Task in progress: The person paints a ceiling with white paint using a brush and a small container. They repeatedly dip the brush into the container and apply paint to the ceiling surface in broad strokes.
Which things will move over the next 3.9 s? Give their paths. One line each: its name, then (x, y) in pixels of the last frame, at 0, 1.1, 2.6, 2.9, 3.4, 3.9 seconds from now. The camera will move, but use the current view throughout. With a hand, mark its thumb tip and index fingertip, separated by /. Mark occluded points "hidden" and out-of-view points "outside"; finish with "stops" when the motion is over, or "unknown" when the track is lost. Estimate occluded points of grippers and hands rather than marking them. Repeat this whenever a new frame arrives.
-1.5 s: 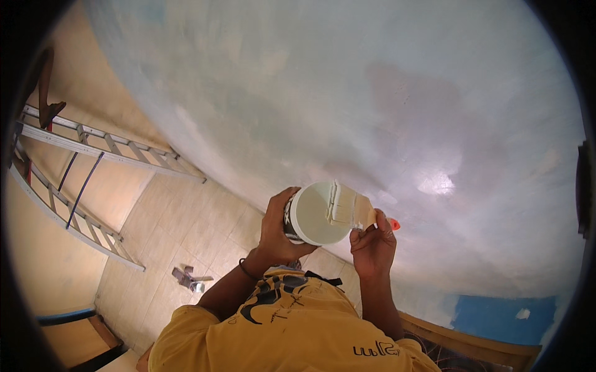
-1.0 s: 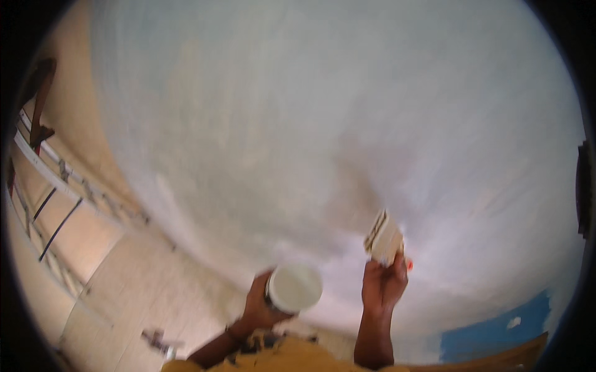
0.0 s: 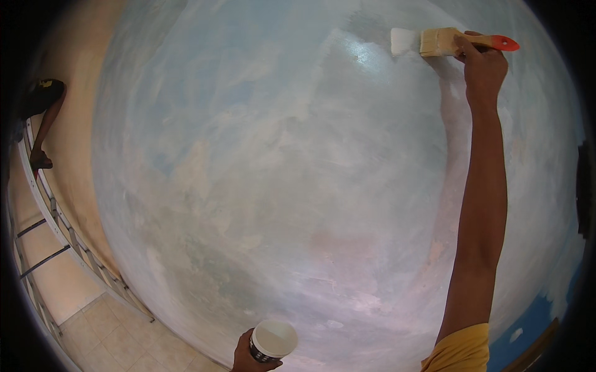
wooden paintbrush with orange tip: (449, 42) (402, 23) (417, 24) (512, 59) (471, 72) (395, 52)
left hand: (281, 362)/(256, 329) (279, 363)/(254, 330) (285, 363)/(262, 330) (278, 365)/(256, 333) (290, 369)/(271, 334) (283, 365)/(261, 332)
right hand: (455, 36)/(459, 32) (402, 29)/(398, 14) (412, 18)/(419, 21) (493, 58)/(500, 53) (469, 68)/(474, 65) (401, 53)/(399, 36)

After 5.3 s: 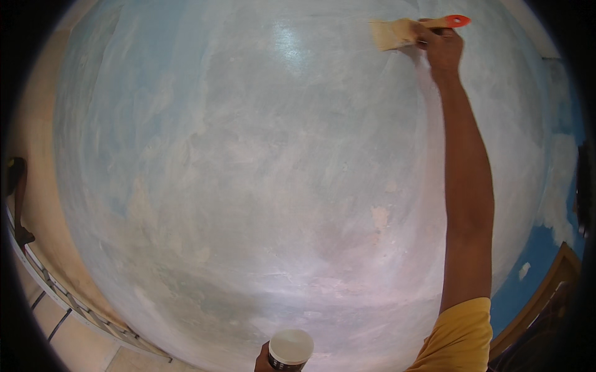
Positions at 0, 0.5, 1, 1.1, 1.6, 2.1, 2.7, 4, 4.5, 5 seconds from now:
small white paint container with black label: (291, 351) (275, 350) (283, 353) (280, 357) (277, 354) (280, 352) (293, 358) (297, 360) (313, 357) (302, 359)
wooden paintbrush with orange tip: (415, 30) (420, 29) (365, 2) outside (319, 16) (359, 101) (304, 223) (367, 257) (396, 242) (422, 222)
left hand: (300, 370)/(280, 341) (286, 370)/(264, 341) outside/(272, 346) outside/(270, 348) outside/(265, 345) (295, 371)/(271, 344) outside/(284, 349) outside/(291, 354) outside/(307, 351) outside/(295, 353)
right hand: (411, 21)/(413, 18) (413, 30)/(414, 23) outside outside (326, 13)/(326, 7) (361, 99)/(358, 86) (314, 227)/(314, 223) (366, 265)/(370, 269) (393, 246)/(399, 243) (421, 221)/(422, 220)

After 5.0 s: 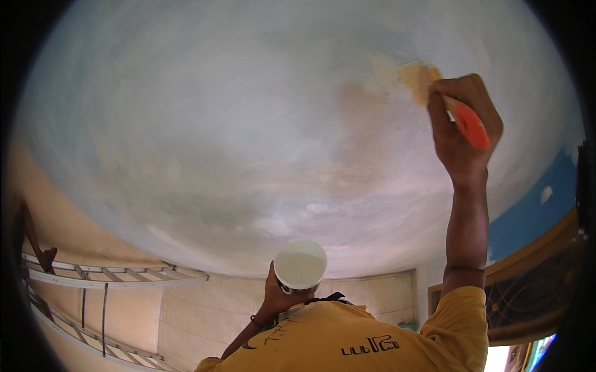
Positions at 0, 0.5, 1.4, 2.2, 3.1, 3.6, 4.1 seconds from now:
small white paint container with black label: (300, 267) (295, 270) (303, 269) (312, 271) (307, 272) (288, 270) (286, 269)
wooden paintbrush with orange tip: (436, 95) (369, 137) (356, 179) (494, 65) (350, 255) (284, 213) (276, 187)
left hand: (313, 295)/(293, 259) (307, 299)/(287, 260) (312, 298)/(294, 258) (317, 299)/(297, 257) (317, 295)/(290, 258) (303, 292)/(270, 265) (300, 289)/(267, 265)
right hand: (435, 93)/(436, 91) (361, 141)/(361, 147) (359, 171)/(358, 171) (480, 75)/(494, 71) (362, 256)/(368, 245) (293, 210)/(284, 208) (286, 197)/(276, 192)

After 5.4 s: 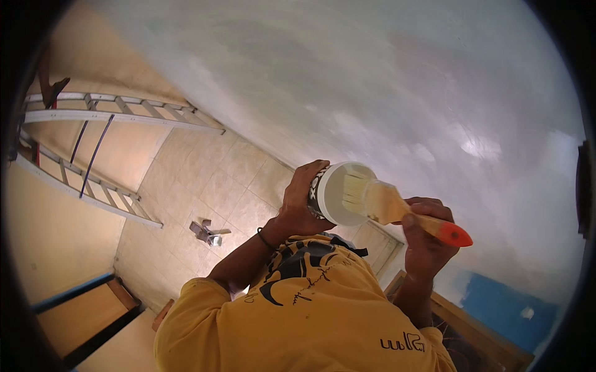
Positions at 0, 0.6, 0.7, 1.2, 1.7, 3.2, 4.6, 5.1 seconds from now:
small white paint container with black label: (341, 193) (348, 206) (349, 206) (357, 212) (378, 213) (376, 209) (390, 205) (388, 194)
wooden paintbrush with orange tip: (399, 208) (370, 214) (367, 213) (374, 217) (417, 238) (416, 242) (430, 221) (425, 210)
left hand: (340, 217)/(327, 164) (350, 226)/(346, 171) (351, 226)/(348, 172) (354, 231)/(358, 179) (365, 238)/(376, 181) (365, 237)/(377, 189) (384, 239)/(386, 182) (381, 228)/(386, 177)
right hand: (405, 216)/(415, 205) (357, 211)/(370, 199) (356, 211)/(368, 199) (362, 217)/(374, 207) (412, 239)/(423, 234) (411, 240)/(416, 237) (443, 234)/(440, 233) (435, 221)/(434, 219)

